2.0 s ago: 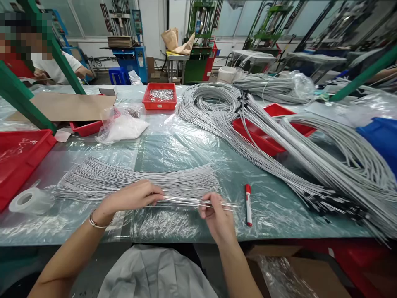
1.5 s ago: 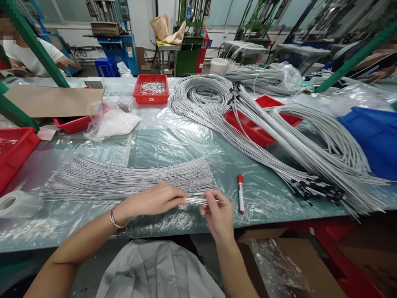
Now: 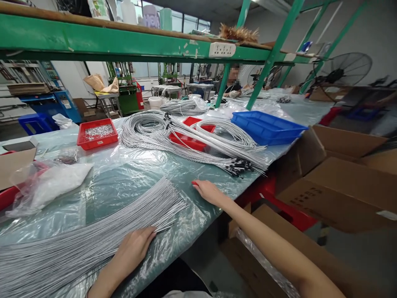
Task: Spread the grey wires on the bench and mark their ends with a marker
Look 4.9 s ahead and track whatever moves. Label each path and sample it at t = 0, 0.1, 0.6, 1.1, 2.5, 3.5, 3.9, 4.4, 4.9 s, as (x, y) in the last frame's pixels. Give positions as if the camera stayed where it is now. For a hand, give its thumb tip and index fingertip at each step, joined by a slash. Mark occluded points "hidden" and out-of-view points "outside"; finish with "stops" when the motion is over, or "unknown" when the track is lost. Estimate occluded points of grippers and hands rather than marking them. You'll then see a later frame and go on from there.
white marker with red end: (198, 188) (200, 184) (196, 189) (196, 255) (299, 248) (226, 234) (209, 196) (201, 207) (190, 224)
red marker cap: (195, 183) (197, 180) (192, 183) (179, 220) (202, 199) stops
small bunch of thin grey wires: (109, 251) (109, 251) (109, 251) (109, 251) (109, 251) (105, 233) (131, 230) (125, 236) (122, 253)
left hand: (155, 234)/(158, 233) (155, 234)/(158, 232) (157, 235)/(157, 234) (166, 248)/(168, 230) (164, 226)/(156, 220) (126, 234)/(124, 236) (133, 239)/(121, 251) (146, 222)/(148, 235) (160, 228)/(159, 240)
right hand: (195, 185)/(196, 187) (196, 183)/(196, 184) (191, 187)/(193, 192) (179, 233)/(178, 235) (275, 229)/(274, 232) (207, 220)/(209, 217) (193, 186)/(191, 180) (182, 195)/(180, 190) (168, 210)/(173, 223)

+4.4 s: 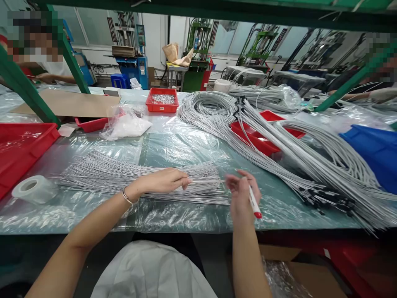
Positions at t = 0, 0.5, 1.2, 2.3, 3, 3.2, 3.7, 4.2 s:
white marker with red end: (253, 200) (233, 208) (228, 207) (233, 220) (235, 222) (234, 221) (232, 222) (231, 222)
small bunch of thin grey wires: (161, 184) (156, 194) (153, 193) (150, 192) (152, 193) stops
left hand: (192, 180)/(187, 192) (204, 193)/(196, 201) (204, 188)/(197, 197) (207, 202)/(201, 208) (213, 200)/(205, 206) (215, 201)/(204, 205) (210, 202)/(203, 209) (208, 202)/(198, 209)
right hand: (237, 178)/(234, 173) (213, 183)/(212, 197) (215, 184)/(211, 188) (212, 195)/(212, 211) (212, 196)/(211, 208) (212, 197)/(212, 210) (210, 197)/(211, 212) (210, 197)/(211, 213)

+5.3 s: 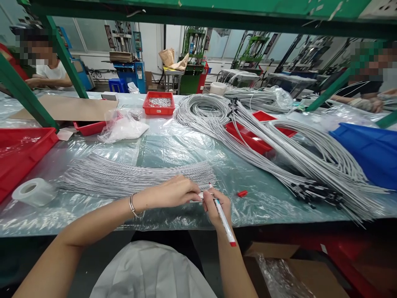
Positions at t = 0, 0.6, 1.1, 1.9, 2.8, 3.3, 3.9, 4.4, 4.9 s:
white marker with red end: (223, 218) (212, 222) (217, 220) (223, 221) (226, 224) (224, 222) (221, 220) (212, 223) (205, 223)
left hand: (201, 198)/(197, 205) (203, 187)/(199, 196) (203, 190)/(193, 200) (203, 194)/(193, 203) (204, 191)/(197, 201) unknown
right hand: (204, 192)/(206, 207) (204, 194)/(215, 176) (206, 195)/(212, 177) (210, 194)/(206, 184) (211, 197)/(211, 186) unknown

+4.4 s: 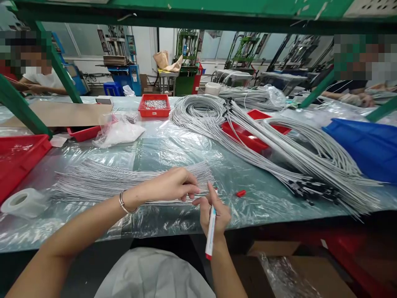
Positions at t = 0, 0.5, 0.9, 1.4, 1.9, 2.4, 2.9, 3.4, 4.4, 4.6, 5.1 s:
white marker with red end: (212, 228) (204, 228) (220, 228) (225, 228) (228, 235) (230, 230) (233, 234) (234, 233) (235, 237) (232, 237) (230, 234)
left hand: (202, 190)/(196, 201) (203, 189)/(197, 200) (203, 191)/(193, 202) (206, 213)/(195, 215) (203, 201)/(193, 210) (208, 205)/(197, 214) (213, 206)/(205, 215) (212, 203)/(201, 214) (210, 211)/(205, 218) (208, 212)/(201, 219) (209, 211)/(196, 218)
right hand: (202, 199)/(209, 182) (198, 198)/(208, 180) (205, 200)/(204, 187) (206, 200)/(209, 216) (214, 201)/(208, 192) (209, 201)/(209, 214) (211, 204)/(209, 215) (210, 203)/(211, 218) (209, 207)/(209, 221) (208, 206)/(209, 222) (207, 204)/(208, 218)

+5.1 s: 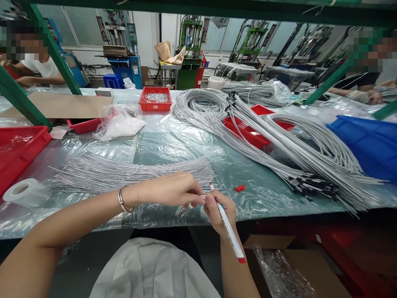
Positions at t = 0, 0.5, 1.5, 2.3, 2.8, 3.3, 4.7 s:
white marker with red end: (228, 225) (228, 224) (233, 235) (237, 232) (243, 229) (247, 229) (217, 227)
left hand: (208, 203)/(195, 210) (206, 203)/(193, 210) (224, 194)/(212, 206) (212, 206)/(203, 210) (214, 206)/(202, 212) (215, 208)/(206, 215) (217, 191)/(206, 200)
right hand: (206, 196)/(206, 210) (207, 195)/(209, 211) (220, 200)/(220, 185) (211, 199)/(215, 214) (213, 200)/(221, 216) (216, 199)/(225, 217) (217, 199)/(221, 177)

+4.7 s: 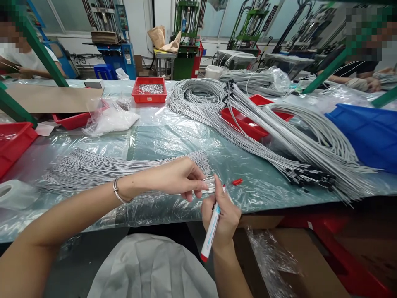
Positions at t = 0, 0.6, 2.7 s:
white marker with red end: (212, 226) (218, 232) (234, 223)
small bunch of thin grey wires: (143, 190) (143, 190) (144, 205)
left hand: (212, 189)/(201, 199) (208, 194)/(196, 201) (199, 207)/(191, 211)
right hand: (212, 197)/(216, 174) (207, 199)/(209, 178) (211, 204)/(209, 209)

